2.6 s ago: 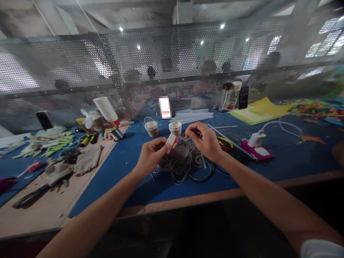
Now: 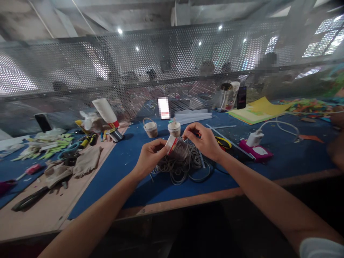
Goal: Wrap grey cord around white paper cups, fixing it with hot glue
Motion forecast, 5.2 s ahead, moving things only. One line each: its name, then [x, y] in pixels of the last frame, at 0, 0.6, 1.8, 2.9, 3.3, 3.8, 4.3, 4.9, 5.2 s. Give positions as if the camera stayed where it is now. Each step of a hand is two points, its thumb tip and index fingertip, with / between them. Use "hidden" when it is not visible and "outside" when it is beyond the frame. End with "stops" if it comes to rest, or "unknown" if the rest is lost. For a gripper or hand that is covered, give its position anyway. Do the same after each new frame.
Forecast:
white paper cup with red stripe and grey cord wrapping: [176, 148] [176, 147] [175, 142] [173, 140] [172, 138] [170, 137] [163, 132] stops
left hand: [171, 147]/[172, 148] [171, 147]/[171, 149] [168, 144]/[170, 142] [164, 139]/[166, 140] [163, 139]/[164, 141] [162, 138]/[162, 139] [156, 135]/[156, 135] stops
right hand: [187, 133]/[186, 135] [186, 133]/[186, 135] [191, 126]/[187, 127] [178, 146]/[177, 131] [186, 133]/[182, 129] [183, 136]/[184, 136] [181, 145]/[180, 150] [179, 147]/[177, 148] [193, 128]/[192, 129]

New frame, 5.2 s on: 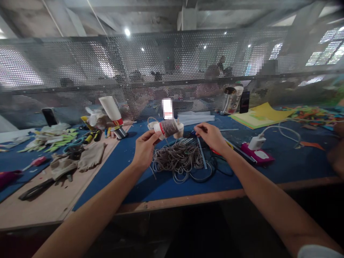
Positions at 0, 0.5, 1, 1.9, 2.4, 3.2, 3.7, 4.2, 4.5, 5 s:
blue hot glue gun: [196, 133] [196, 133] [204, 133] [193, 119] [188, 131] [186, 134] stops
left hand: [161, 133]/[161, 132] [160, 132]/[159, 132] [163, 134]/[162, 133] [166, 137]/[166, 133] [167, 138]/[166, 135] [166, 137]/[165, 134] stops
right hand: [196, 129]/[195, 130] [209, 132]/[212, 134] [208, 132]/[212, 137] [193, 129]/[192, 129] [187, 137]/[186, 135] [184, 141]/[187, 139] stops

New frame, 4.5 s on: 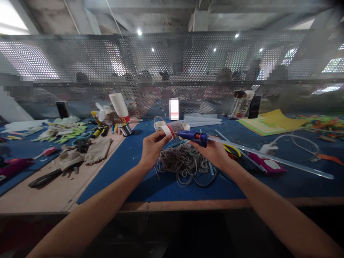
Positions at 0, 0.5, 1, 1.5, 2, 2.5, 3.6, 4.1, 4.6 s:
white paper cup with red stripe and grey cord wrapping: [173, 130] [173, 131] [172, 132] [175, 134] [176, 135] [178, 137] [180, 137] [183, 142] [185, 144]
blue hot glue gun: [193, 137] [194, 137] [197, 134] [208, 122] [211, 133] [210, 136] [219, 139] stops
left hand: [172, 137]/[171, 134] [171, 135]/[170, 133] [170, 134]/[171, 132] [171, 135]/[171, 134] [172, 136]/[172, 134] [175, 138]/[174, 137] [178, 142]/[178, 140] [181, 147]/[182, 145] [182, 149]/[183, 147]
right hand: [192, 143]/[195, 141] [192, 143]/[195, 141] [192, 141]/[195, 141] [208, 131]/[209, 136] [211, 137]/[214, 142] [214, 137]/[220, 141] [190, 142]/[189, 140] stops

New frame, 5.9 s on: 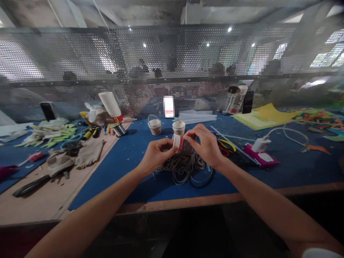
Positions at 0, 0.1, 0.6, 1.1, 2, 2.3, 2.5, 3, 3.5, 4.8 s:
white paper cup with red stripe and grey cord wrapping: [182, 145] [182, 145] [183, 146] [183, 147] [182, 142] [180, 141] [180, 142] [180, 142] [176, 136] [176, 135]
left hand: [178, 148]/[180, 149] [178, 149]/[179, 149] [179, 149]/[180, 150] [180, 150]/[180, 151] [176, 145]/[177, 143] [174, 142]/[176, 140] [172, 140]/[175, 141] [172, 141]/[174, 142] [168, 137]/[169, 136] [172, 140]/[172, 139]
right hand: [187, 137]/[186, 137] [187, 137]/[187, 137] [187, 137]/[187, 137] [188, 136]/[187, 136] [194, 128]/[188, 129] [187, 135]/[184, 132] [187, 135]/[185, 132] [190, 133]/[186, 131] [212, 128]/[213, 130] [190, 139]/[189, 140]

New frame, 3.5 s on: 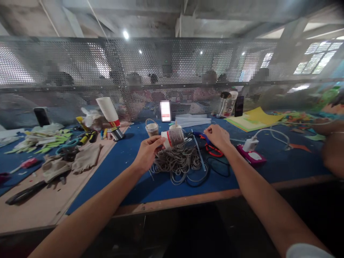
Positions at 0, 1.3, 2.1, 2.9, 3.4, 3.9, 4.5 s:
white paper cup with red stripe and grey cord wrapping: [173, 138] [173, 138] [170, 133] [170, 133] [169, 134] [168, 133] [164, 131]
blue hot glue gun: [203, 136] hidden [205, 136] [199, 116] [191, 116] [189, 126] [182, 133]
right hand: [206, 130]/[208, 133] [186, 141]/[185, 142] [206, 135]/[211, 138] [203, 121]/[202, 125] [195, 126]/[196, 123] [186, 135]/[184, 134] [182, 141]/[184, 137]

